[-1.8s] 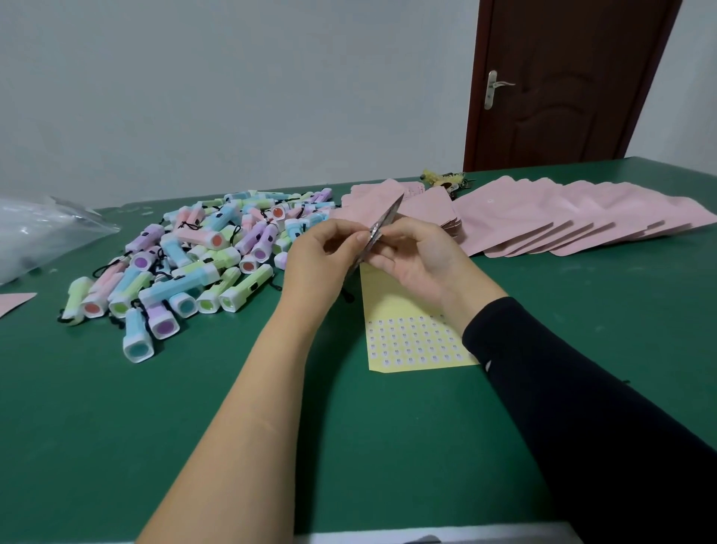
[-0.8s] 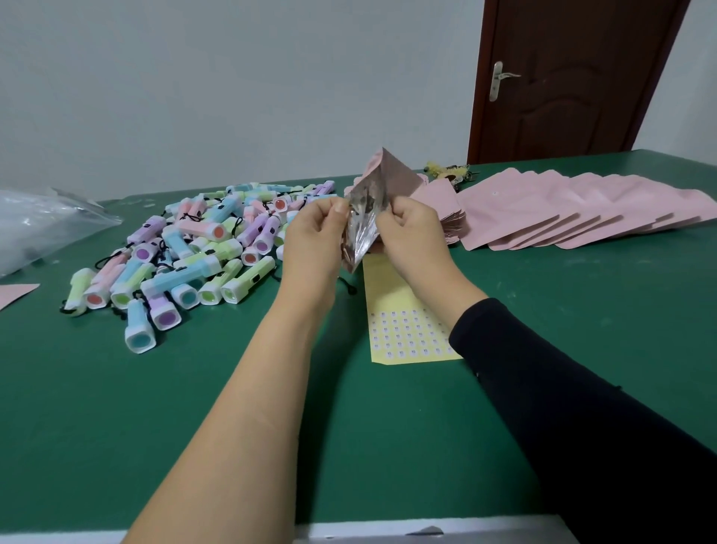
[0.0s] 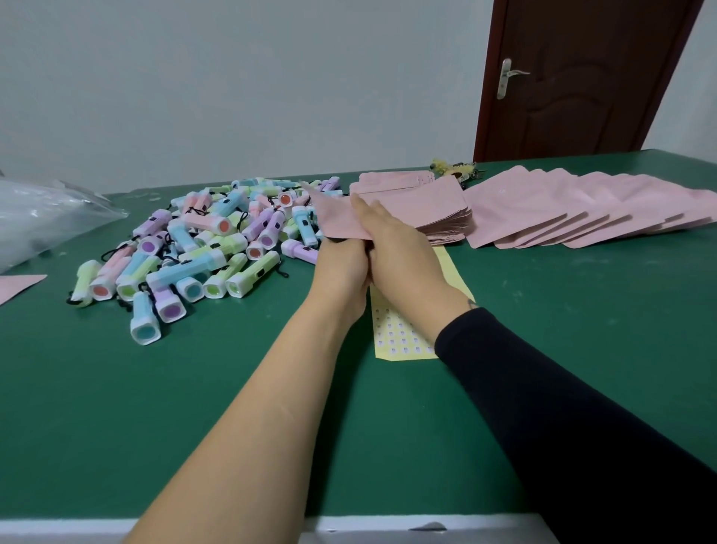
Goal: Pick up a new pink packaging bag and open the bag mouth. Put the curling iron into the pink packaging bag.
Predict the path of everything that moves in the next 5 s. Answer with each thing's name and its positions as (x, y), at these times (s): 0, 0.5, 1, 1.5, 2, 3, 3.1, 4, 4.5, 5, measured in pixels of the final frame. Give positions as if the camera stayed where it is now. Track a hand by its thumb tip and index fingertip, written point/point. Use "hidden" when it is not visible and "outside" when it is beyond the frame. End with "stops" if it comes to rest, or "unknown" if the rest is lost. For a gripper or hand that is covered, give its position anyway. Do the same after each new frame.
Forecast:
pink zip packaging bag: (339, 215) (342, 209) (342, 206) (297, 203) (360, 196) (373, 205) (373, 205) (271, 207) (215, 190) (241, 184)
green and white mini curling iron: (253, 274) (253, 274) (253, 274) (253, 274) (253, 274) (253, 274) (253, 274) (253, 274) (271, 238) (285, 210)
left hand: (364, 227)/(375, 212) (365, 234)/(365, 213) (362, 251)/(368, 215) unknown
right hand: (383, 238)/(353, 190) (385, 240)/(366, 203) (381, 242)/(360, 217) (329, 227)/(316, 226) (337, 226)/(332, 227) (307, 242)/(341, 207) (305, 240)/(339, 208) (328, 228)/(322, 246) (279, 293)/(261, 270) (324, 225)/(321, 179)

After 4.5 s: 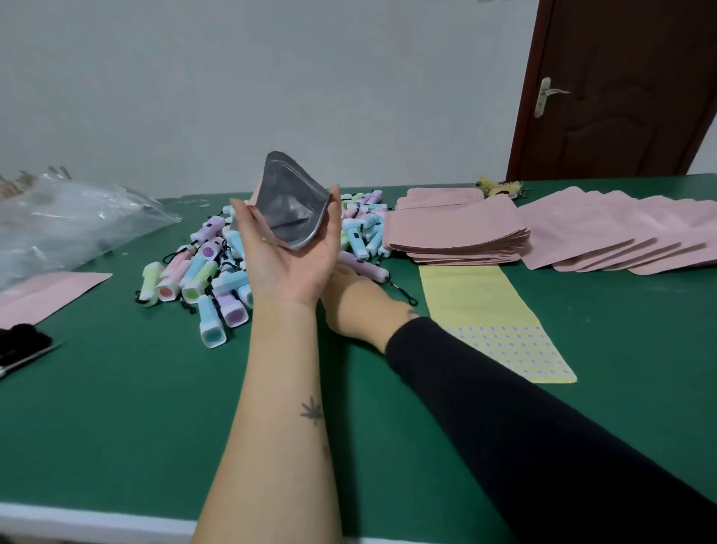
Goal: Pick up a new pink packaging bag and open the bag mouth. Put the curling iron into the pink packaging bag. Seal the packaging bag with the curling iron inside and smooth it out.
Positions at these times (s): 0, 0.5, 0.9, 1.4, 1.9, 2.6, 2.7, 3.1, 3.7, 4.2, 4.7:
pink zip packaging bag: (288, 202) (312, 197) (382, 206) (407, 196) (423, 210) (421, 221) (426, 237) (431, 256) (449, 202) (422, 234) (434, 217)
green and white mini curling iron: (358, 255) (391, 228) (457, 162) (399, 232) (406, 225) hidden hidden hidden hidden hidden hidden
left hand: (245, 188)/(305, 184) (267, 187)/(330, 182) (337, 186)/(410, 181) (372, 194)/(446, 194) (374, 182)/(468, 193) (399, 203)/(398, 208) (402, 208)/(398, 220) (424, 229)/(414, 233) (457, 221)/(421, 190) (409, 240)/(420, 231) (417, 263)/(418, 247)
right hand: (334, 304)/(315, 280) (388, 240)/(388, 196) (473, 168)/(499, 121) (415, 221)/(407, 222) (468, 249)/(469, 214) (456, 226)/(453, 248) (448, 226)/(444, 242) (443, 234)/(438, 232) (486, 176)/(435, 197) (436, 245)/(435, 243) (441, 249)/(448, 244)

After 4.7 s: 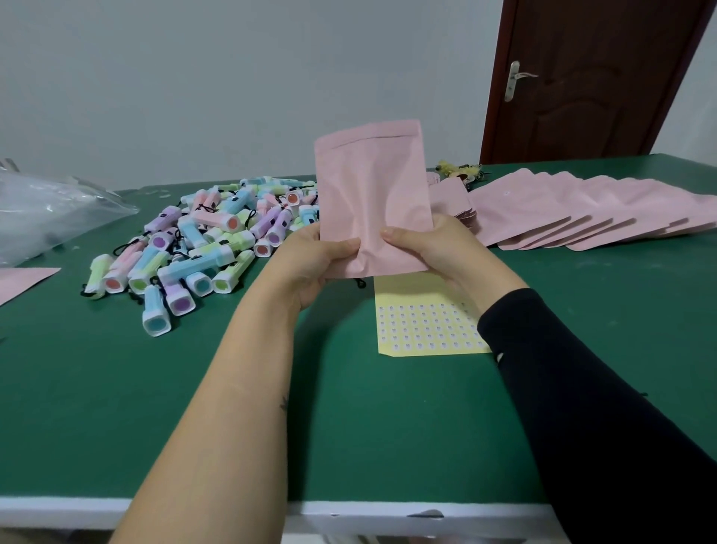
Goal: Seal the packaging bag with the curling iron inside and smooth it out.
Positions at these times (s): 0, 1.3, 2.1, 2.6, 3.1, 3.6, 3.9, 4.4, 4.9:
pink zip packaging bag: (373, 200) (358, 245) (369, 248) (410, 209) (408, 226) (376, 254) (372, 256) (375, 264) (375, 265)
left hand: (360, 246)/(362, 230) (346, 224)/(352, 233) (364, 222)/(355, 227) (375, 265)/(367, 255) (383, 255)/(374, 249) (372, 237)/(368, 239) (363, 238)/(363, 245) (357, 244)/(352, 231) (325, 214)/(323, 210)
right hand: (379, 230)/(388, 226) (364, 255)/(365, 248) (367, 231)/(370, 240) (410, 193)/(418, 205) (409, 205)/(411, 209) (371, 239)/(373, 242) (373, 237)/(372, 236) (363, 246)/(368, 241) (365, 248)/(366, 241)

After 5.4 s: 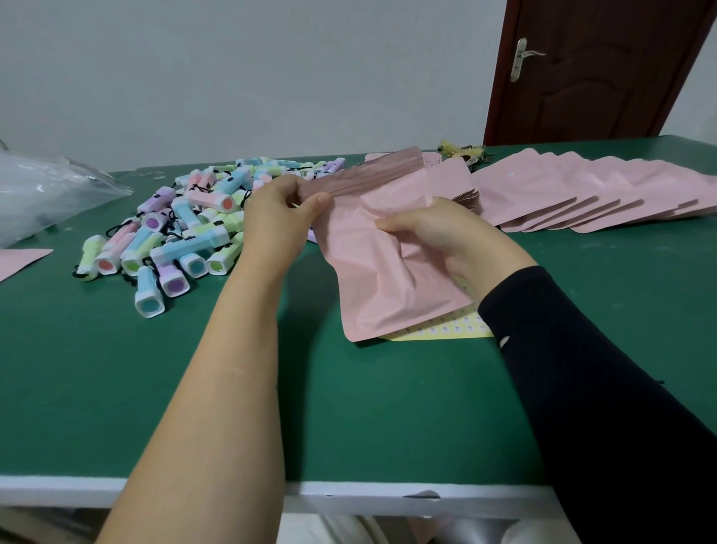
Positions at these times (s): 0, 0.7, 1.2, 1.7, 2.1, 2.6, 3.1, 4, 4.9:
pink zip packaging bag: (383, 247) (386, 261) (384, 271) (390, 279) (390, 284) (381, 290) (396, 264) (387, 251) (305, 250)
left hand: (323, 195)/(313, 208) (343, 202)/(340, 203) (345, 203)/(345, 209) (358, 204)/(356, 214) (370, 210)/(363, 213) (373, 197)/(362, 213) (338, 203)/(324, 223) (370, 222)/(367, 228) (411, 258)/(403, 238)
right hand: (378, 228)/(377, 224) (374, 243)/(370, 237) (365, 245)/(363, 241) (377, 202)/(378, 196) (381, 195)/(383, 199) (378, 196)/(375, 201) (423, 175)/(422, 182) (442, 169)/(425, 195) (426, 267)/(426, 245)

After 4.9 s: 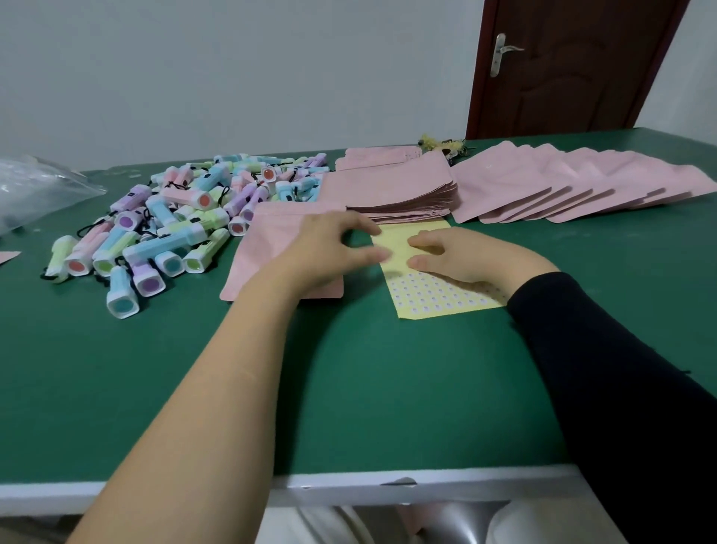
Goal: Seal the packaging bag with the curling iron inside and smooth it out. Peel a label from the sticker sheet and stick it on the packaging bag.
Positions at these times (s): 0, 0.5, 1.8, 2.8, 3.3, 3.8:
pink zip packaging bag: (274, 241) (274, 241) (274, 241) (272, 247) (304, 174) (337, 236)
small round label sticker: hidden hidden (395, 253) (404, 241) (400, 203) (392, 210)
left hand: (389, 251)/(381, 231) (413, 295)/(398, 255) (399, 255)/(382, 271) (331, 251)/(303, 231) (276, 161)/(276, 161) (301, 177)/(327, 175)
right hand: (406, 259)/(406, 237) (394, 282)/(387, 253) (393, 255)/(395, 250) (406, 231)/(404, 235) (405, 202)/(401, 203) (389, 212)/(386, 211)

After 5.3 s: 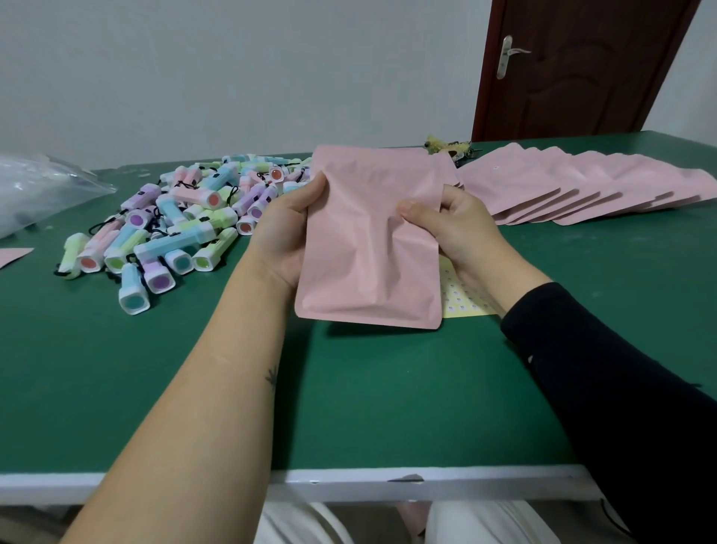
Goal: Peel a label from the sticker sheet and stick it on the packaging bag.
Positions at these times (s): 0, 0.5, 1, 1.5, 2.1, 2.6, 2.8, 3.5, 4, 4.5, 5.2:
pink zip packaging bag: (372, 236) (377, 248) (379, 273) (363, 233) (349, 200) (346, 204) (350, 203) (372, 186) (365, 192) (475, 138) (505, 156)
small round label sticker: (401, 209) (409, 216) (404, 236) (371, 189) (335, 161) (330, 166) (337, 167) (355, 157) (354, 154) hidden hidden
left hand: (337, 180)/(367, 181) (342, 210)/(354, 186) (354, 210)/(359, 201) (302, 183)/(324, 184) (315, 197)/(322, 192) (311, 202)/(320, 196) (316, 200)/(323, 192) (349, 192)/(352, 185) (354, 206)/(356, 195) (306, 207)/(313, 196) (434, 280)/(428, 248)
right hand: (398, 208)/(401, 203) (418, 201)/(406, 184) (412, 190)/(410, 217) (419, 172)/(385, 199) (392, 203)/(380, 203) (398, 213)/(393, 214) (404, 212)/(403, 212) (436, 196)/(434, 196) (397, 210)/(398, 203) (491, 158)/(492, 165) (502, 176)/(521, 173)

